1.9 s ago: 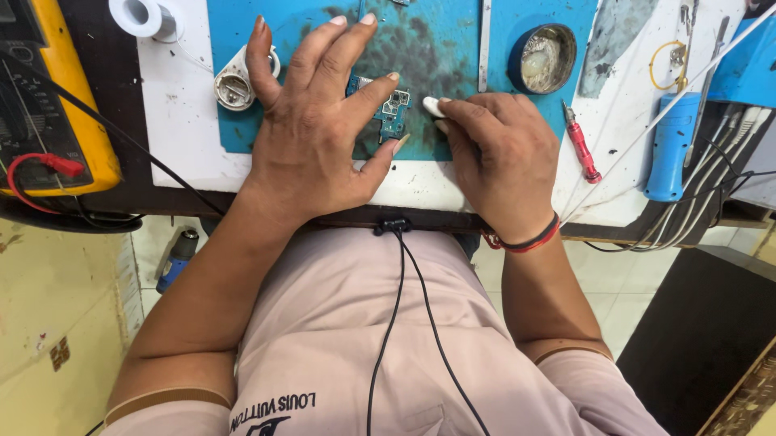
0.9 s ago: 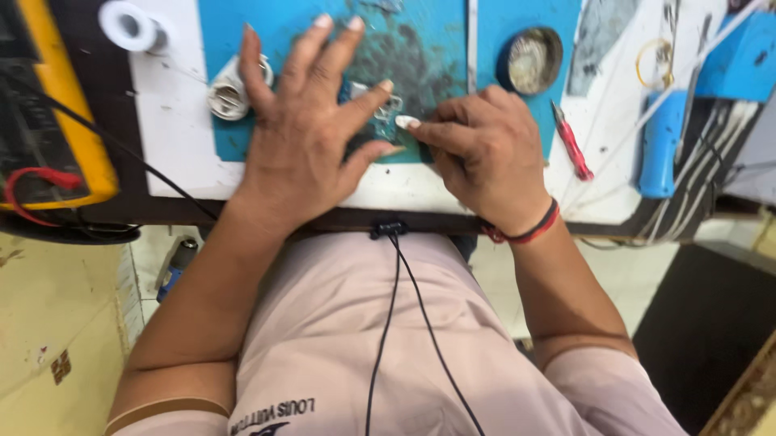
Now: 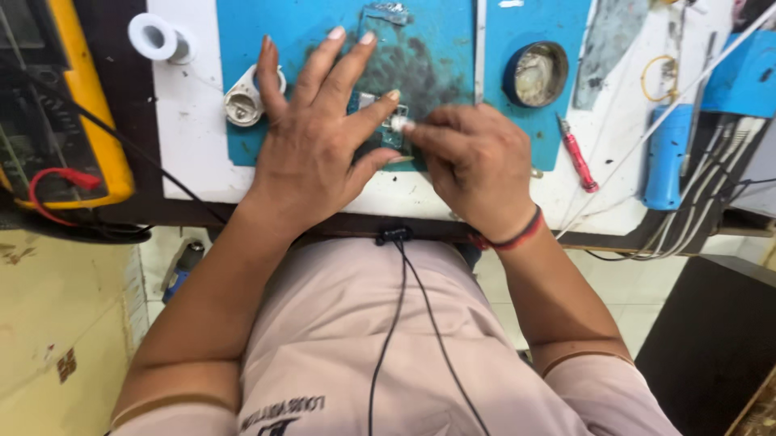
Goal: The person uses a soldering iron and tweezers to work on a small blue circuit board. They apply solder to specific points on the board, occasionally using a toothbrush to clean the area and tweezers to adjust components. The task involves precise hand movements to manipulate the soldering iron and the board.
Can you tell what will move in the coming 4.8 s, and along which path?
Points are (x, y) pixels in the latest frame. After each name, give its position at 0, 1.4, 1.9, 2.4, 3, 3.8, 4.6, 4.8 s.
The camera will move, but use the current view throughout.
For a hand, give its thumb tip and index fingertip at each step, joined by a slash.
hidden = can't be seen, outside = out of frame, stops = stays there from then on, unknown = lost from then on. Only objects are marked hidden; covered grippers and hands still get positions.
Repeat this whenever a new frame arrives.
white toothbrush: (401, 124) (407, 137) (556, 82) (586, 125) stops
metal tweezers: (480, 48) (480, 48) (480, 48) (480, 48) (480, 35) (495, 116) (531, 129) (489, 142)
left hand: (396, 155)/(388, 101) (402, 160)/(389, 102) (397, 155)/(387, 103) (399, 153)/(391, 101) (398, 154)/(390, 102) (402, 145)/(397, 92) (405, 167)/(384, 156) (411, 175)/(390, 160)
right hand: (425, 142)/(404, 126) (417, 159)/(405, 145) (551, 104)/(555, 102) (487, 80)/(497, 58) (480, 60)/(490, 62) (504, 122)/(512, 130) (475, 136)/(491, 119) (442, 145)/(471, 132)

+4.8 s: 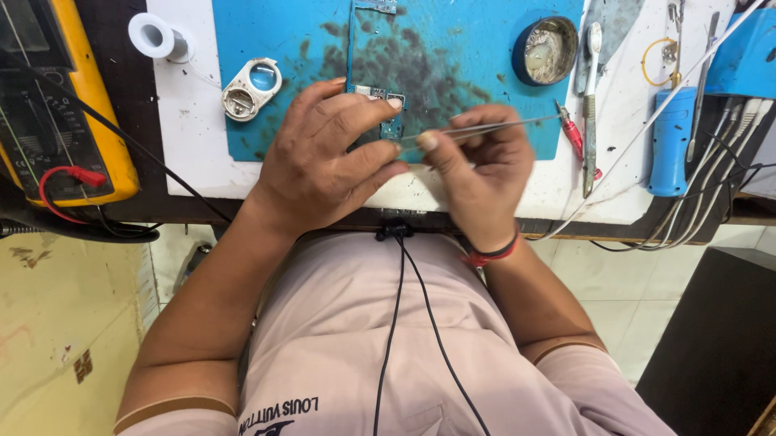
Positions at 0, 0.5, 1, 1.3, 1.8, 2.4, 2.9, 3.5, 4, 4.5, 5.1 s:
metal tweezers: (480, 128) (476, 132) (472, 141) stops
left hand: (406, 167)/(384, 151) (398, 148)/(372, 140) (386, 150)/(381, 108) stops
right hand: (436, 136)/(465, 121) (466, 127)/(482, 121) (431, 132)/(455, 128) (429, 132)/(451, 129) (427, 132)/(450, 128) (426, 135)/(451, 131) (430, 132)/(453, 130) (427, 135)/(451, 136) stops

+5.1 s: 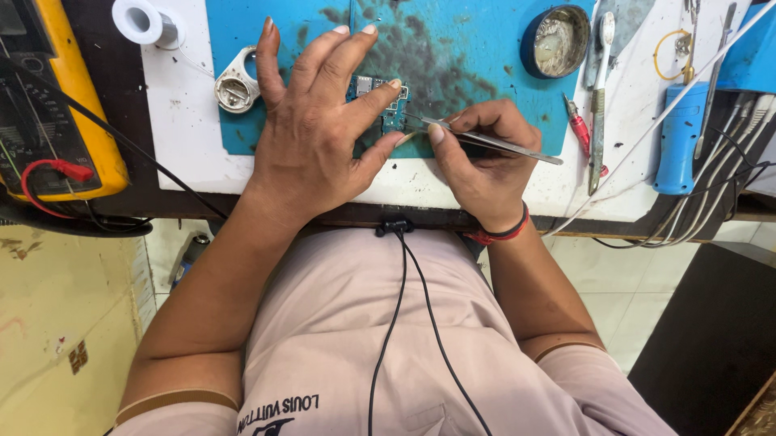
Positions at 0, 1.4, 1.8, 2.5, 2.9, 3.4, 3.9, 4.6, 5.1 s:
metal tweezers: (486, 139) (494, 135) (512, 142) (545, 118) (570, 99) (532, 154) (489, 164) (508, 152) (489, 145)
left hand: (395, 142)/(389, 99) (396, 73)/(388, 19) (410, 132)/(390, 125) (406, 164)/(377, 89) (402, 155)/(375, 90) (406, 153)/(379, 87) (392, 141)/(391, 134) (401, 153)/(389, 94) (394, 154)/(395, 102)
right hand: (435, 129)/(460, 127) (448, 120)/(468, 118) (473, 135)/(486, 121) outside (543, 33)/(495, 2) (492, 102)/(462, 120) (481, 132)/(447, 140) (463, 118)/(471, 109) (451, 125)/(465, 109)

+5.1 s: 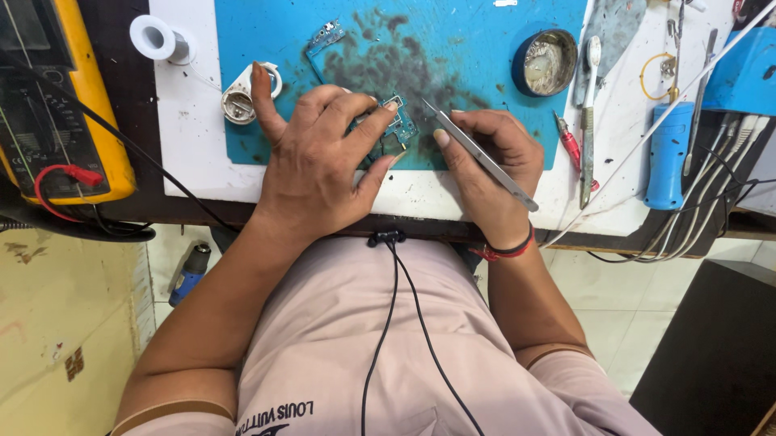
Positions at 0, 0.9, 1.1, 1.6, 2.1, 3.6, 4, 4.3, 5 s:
blue circuit board: (395, 122) (383, 106) stops
metal tweezers: (480, 155) (480, 155) (470, 156) (465, 150) (463, 150) stops
right hand: (444, 136)/(457, 121) (442, 131)/(452, 125) (434, 133)/(446, 126) (428, 126)/(440, 121) stops

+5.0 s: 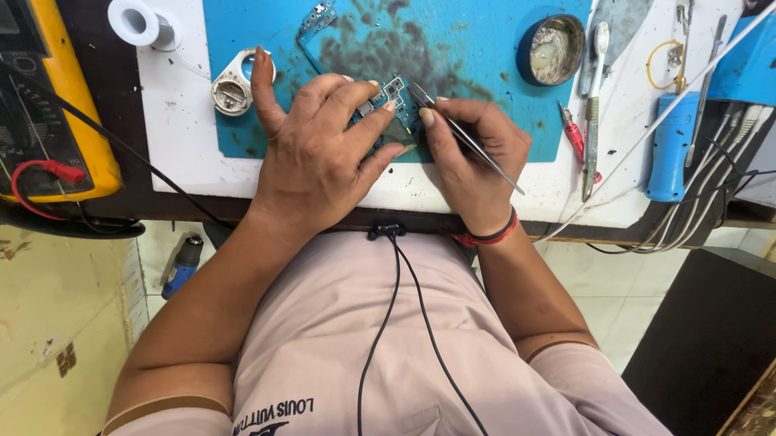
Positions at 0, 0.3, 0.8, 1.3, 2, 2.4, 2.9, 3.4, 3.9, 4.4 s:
metal tweezers: (469, 139) (500, 84) (477, 56) stops
black soldering iron: hidden hidden hidden hidden (521, 130) (506, 129) (499, 136) (521, 154) (499, 164) (481, 187)
left hand: (393, 154)/(384, 116) (386, 137)/(390, 103) unknown
right hand: (432, 116)/(442, 110) (452, 112)/(517, 64) (459, 113)/(498, 88) (453, 119)/(469, 104) (490, 147)/(525, 129) (495, 100)/(494, 80) (479, 126)/(494, 89) (495, 116)/(493, 114) (472, 124)/(484, 117) (437, 147)/(455, 144)

